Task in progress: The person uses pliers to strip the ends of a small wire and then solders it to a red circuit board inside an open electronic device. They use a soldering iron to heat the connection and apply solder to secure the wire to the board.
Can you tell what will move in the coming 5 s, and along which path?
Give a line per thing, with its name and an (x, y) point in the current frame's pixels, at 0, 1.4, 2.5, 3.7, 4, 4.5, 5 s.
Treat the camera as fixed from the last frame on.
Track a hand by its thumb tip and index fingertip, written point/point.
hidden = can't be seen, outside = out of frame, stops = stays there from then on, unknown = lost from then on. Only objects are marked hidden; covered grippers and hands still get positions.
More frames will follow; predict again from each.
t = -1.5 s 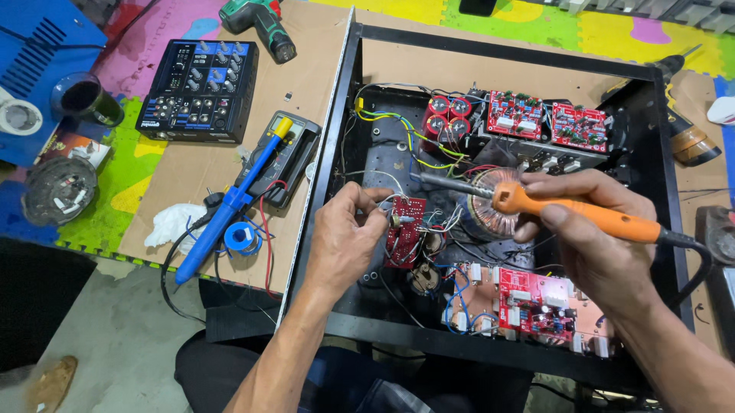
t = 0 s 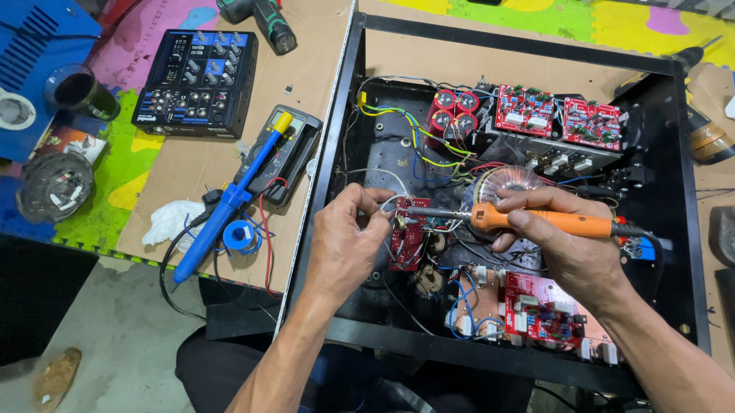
orange soldering iron: (510, 219) (523, 189) (434, 170) (437, 179) (431, 183) (432, 184) (428, 189)
thin white wire: (392, 200) (391, 198) (389, 201) (390, 209) (385, 213) (381, 218) (380, 216)
left hand: (386, 215)/(378, 223) (383, 218)/(376, 225) (376, 207)/(386, 205) (394, 217)/(393, 217) (392, 224)/(390, 223) (397, 237)/(392, 222) (388, 236)/(387, 229)
right hand: (514, 217)/(504, 207) (518, 213)/(512, 181) (415, 203)/(418, 159) (422, 207)/(419, 164) (423, 211)/(417, 169) (420, 216)/(414, 174) (419, 213)/(413, 179)

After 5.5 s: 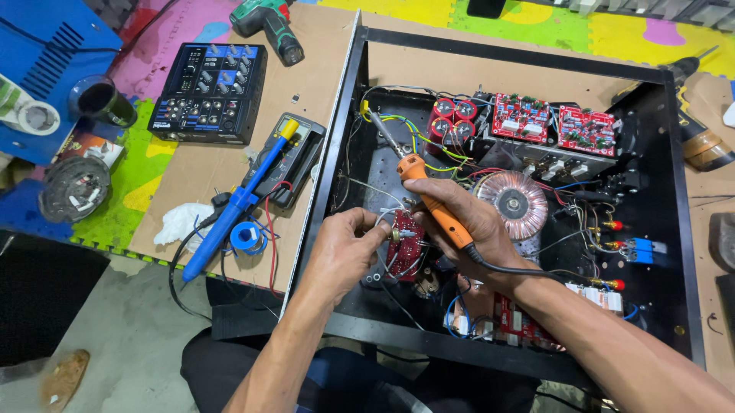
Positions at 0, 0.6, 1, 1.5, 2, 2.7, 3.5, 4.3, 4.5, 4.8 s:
orange soldering iron: (424, 189) (422, 192) (421, 193) (419, 195) (418, 196) (419, 196) (418, 199) (513, 240) (507, 240) (505, 241)
right hand: (417, 212)/(410, 180) (413, 214)/(407, 181) (415, 217)/(407, 186) (414, 217)/(407, 187) (412, 220)/(405, 187) (411, 220)/(405, 187) (412, 220)/(403, 188) (512, 239)/(503, 226) (504, 241)/(496, 229) (501, 242)/(494, 230)

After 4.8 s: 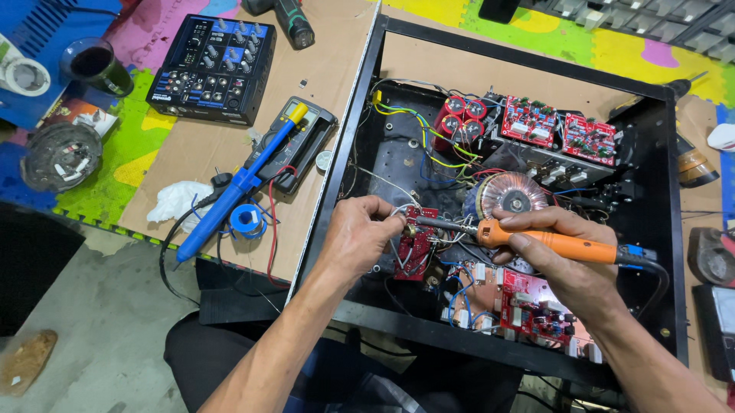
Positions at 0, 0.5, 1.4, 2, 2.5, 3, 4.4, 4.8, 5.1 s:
orange soldering iron: (517, 237) (514, 241) (451, 189) (440, 191) stops
thin white wire: (397, 209) (397, 208) (400, 207) (397, 207) (404, 192) (405, 204) stops
left hand: (401, 220)/(401, 226) (402, 219)/(401, 226) (407, 218)/(405, 221) (399, 218)/(398, 218) (395, 208)/(395, 186) (403, 212)/(404, 207) (409, 204)/(405, 203) (411, 209)/(403, 199) (401, 211)/(404, 205)
right hand: (513, 238)/(506, 226) (509, 243)/(504, 229) (437, 217)/(435, 180) (425, 212)/(424, 178) (429, 209)/(430, 175) (429, 209)/(430, 175) (430, 212)/(431, 179) stops

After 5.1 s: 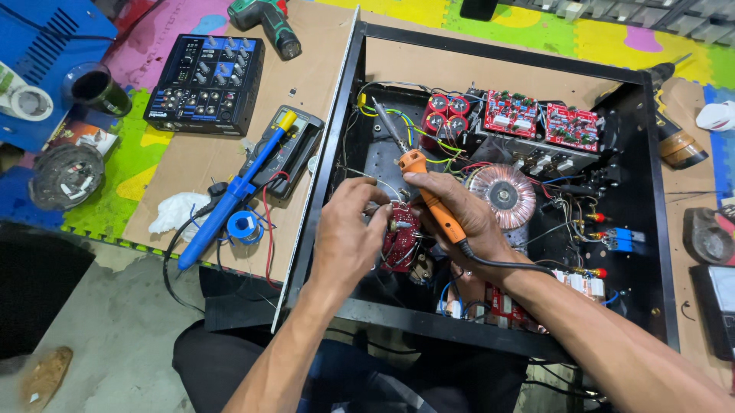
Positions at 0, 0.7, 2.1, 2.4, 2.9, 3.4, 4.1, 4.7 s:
left hand: (387, 206)/(389, 200) (392, 209)/(393, 210) (388, 210)/(390, 204) (394, 212)/(394, 207) (395, 212)/(393, 202) (401, 214)/(392, 209) stops

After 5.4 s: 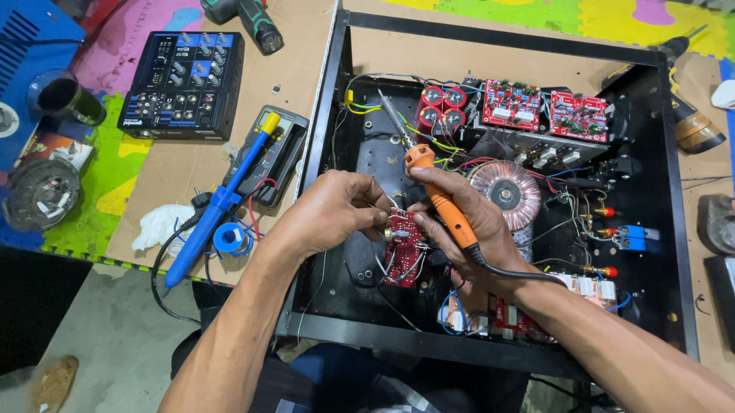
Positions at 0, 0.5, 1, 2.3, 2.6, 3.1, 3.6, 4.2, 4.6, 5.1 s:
orange soldering iron: (432, 182) (426, 188) (428, 189) (520, 243) (513, 240) (500, 239) (498, 240) (498, 241) (503, 241) (449, 199)
right hand: (414, 216)/(414, 172) (416, 217)/(411, 178) (419, 218)/(412, 181) (517, 257)/(510, 235) (510, 254)/(500, 233) (497, 252)/(487, 233) (496, 252)/(486, 233) (495, 255)/(485, 234) (500, 257)/(491, 233) (431, 234)/(430, 193)

